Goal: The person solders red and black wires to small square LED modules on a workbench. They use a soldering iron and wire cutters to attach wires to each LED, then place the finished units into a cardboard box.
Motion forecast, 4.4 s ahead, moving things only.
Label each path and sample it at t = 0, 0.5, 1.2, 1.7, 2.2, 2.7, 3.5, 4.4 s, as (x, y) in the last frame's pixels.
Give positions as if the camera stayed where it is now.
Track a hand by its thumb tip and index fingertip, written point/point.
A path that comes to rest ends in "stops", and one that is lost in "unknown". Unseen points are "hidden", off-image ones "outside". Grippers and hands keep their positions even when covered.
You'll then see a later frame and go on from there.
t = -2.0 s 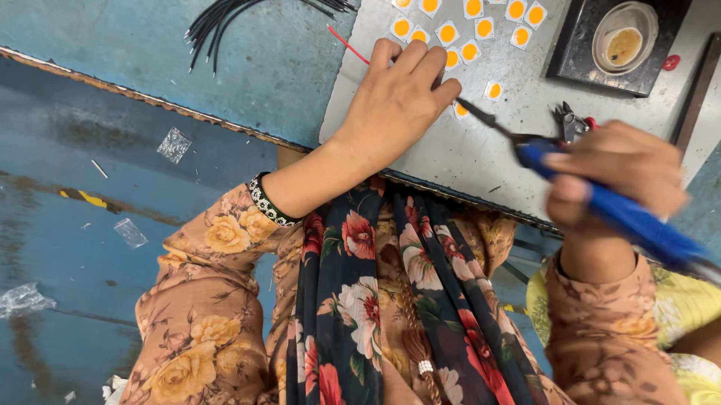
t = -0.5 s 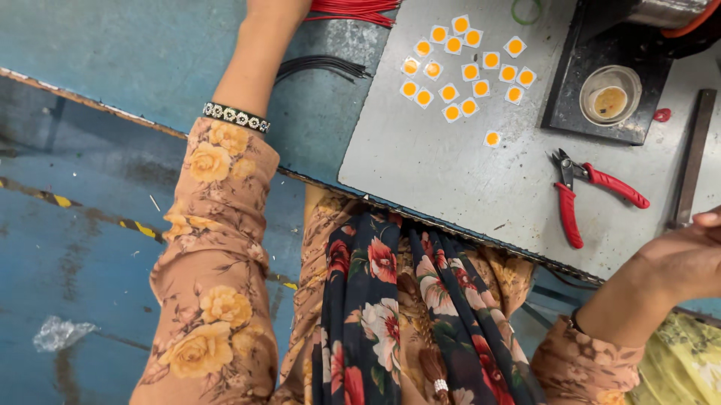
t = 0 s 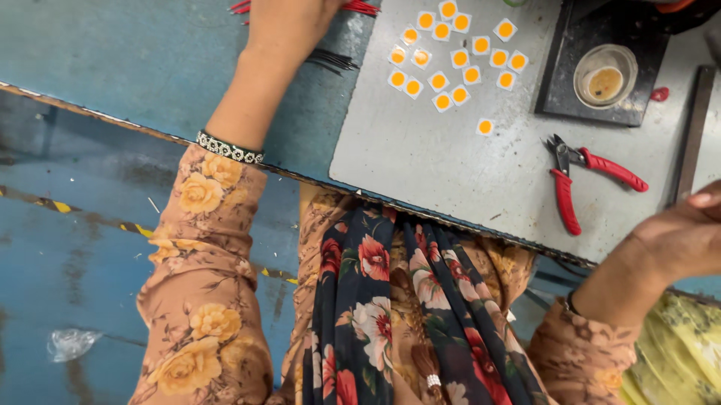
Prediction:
blue soldering iron: hidden (716, 88) (702, 174) (708, 178) (704, 176) (695, 182) (573, 247) (553, 229)
red wire: hidden (343, 12) (393, 133) (417, 142) (410, 146) (381, 147) (381, 124) (376, 125)
square LED module: (486, 127) (486, 127) (486, 127) (472, 159) (463, 161) (452, 164) stops
right hand: outside/(714, 217) outside/(719, 243) outside/(699, 255) outside/(701, 258) outside/(703, 258) outside/(692, 251) (601, 264)/(610, 240) (546, 234)/(564, 215)

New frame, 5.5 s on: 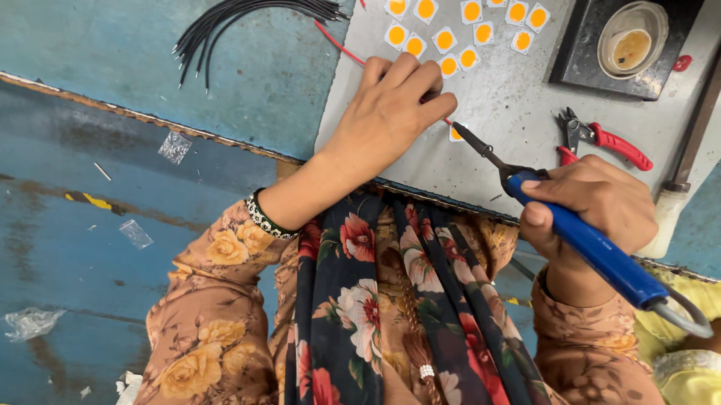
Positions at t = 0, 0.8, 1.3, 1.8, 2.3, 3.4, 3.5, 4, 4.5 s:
blue soldering iron: (546, 202) (586, 195) (572, 201) (564, 198) (585, 195) (564, 200) (558, 202) (538, 207) (574, 207)
red wire: (381, 74) (388, 78) (374, 125) (373, 123) (372, 122) (372, 121) (372, 121) (369, 114) (369, 113)
left hand: (432, 114)/(442, 108) (436, 116)/(442, 110) (437, 135)/(435, 125) (438, 135)/(435, 124) (440, 133)/(436, 124) (441, 131)/(437, 122) (439, 132)/(437, 122) stops
right hand: (520, 195)/(543, 185) (590, 203)/(610, 181) (558, 195)/(575, 182) (532, 194)/(555, 183) (587, 202)/(602, 177) (531, 195)/(554, 180) (528, 196)/(551, 182) (517, 201)/(535, 192) (556, 206)/(575, 189)

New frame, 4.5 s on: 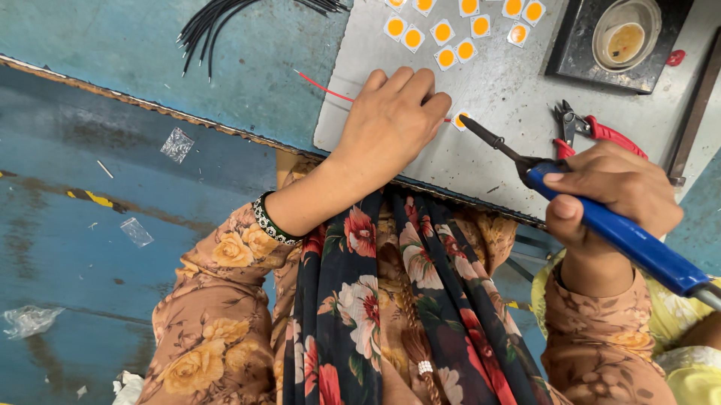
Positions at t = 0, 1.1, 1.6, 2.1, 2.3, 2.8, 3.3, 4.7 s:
blue soldering iron: (575, 195) (693, 166) (690, 166) (693, 171) (698, 174) (696, 171) (690, 179) (586, 177)
red wire: hidden hidden hidden hidden (387, 25) (390, 94) (398, 89) (368, 96)
square LED module: (445, 57) (445, 57) (445, 57) (445, 57) (445, 57) (451, 71) (458, 75) (458, 99)
right hand: (557, 194)/(575, 177) outside/(666, 207) outside/(663, 194) outside/(666, 203) outside/(677, 192) outside/(680, 175) outside/(701, 172) (572, 181)/(582, 154)

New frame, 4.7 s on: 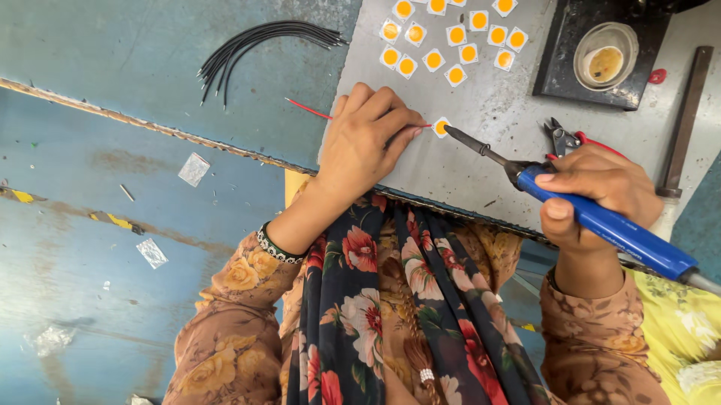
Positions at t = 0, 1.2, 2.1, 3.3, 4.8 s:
blue soldering iron: (563, 197) (544, 190) (503, 197) (685, 160) outside
red wire: (356, 121) (353, 119) (353, 136) (340, 121) (270, 73)
square LED module: (442, 127) (442, 127) (442, 127) (442, 127) (377, 67)
left hand: (417, 130)/(421, 123) (417, 128)/(421, 120) (415, 127)/(413, 123) (401, 118)/(402, 110) (324, 71)/(314, 62)
right hand: (547, 201)/(560, 174) (530, 199)/(542, 172) (482, 186)/(498, 178) (716, 160)/(689, 145) outside

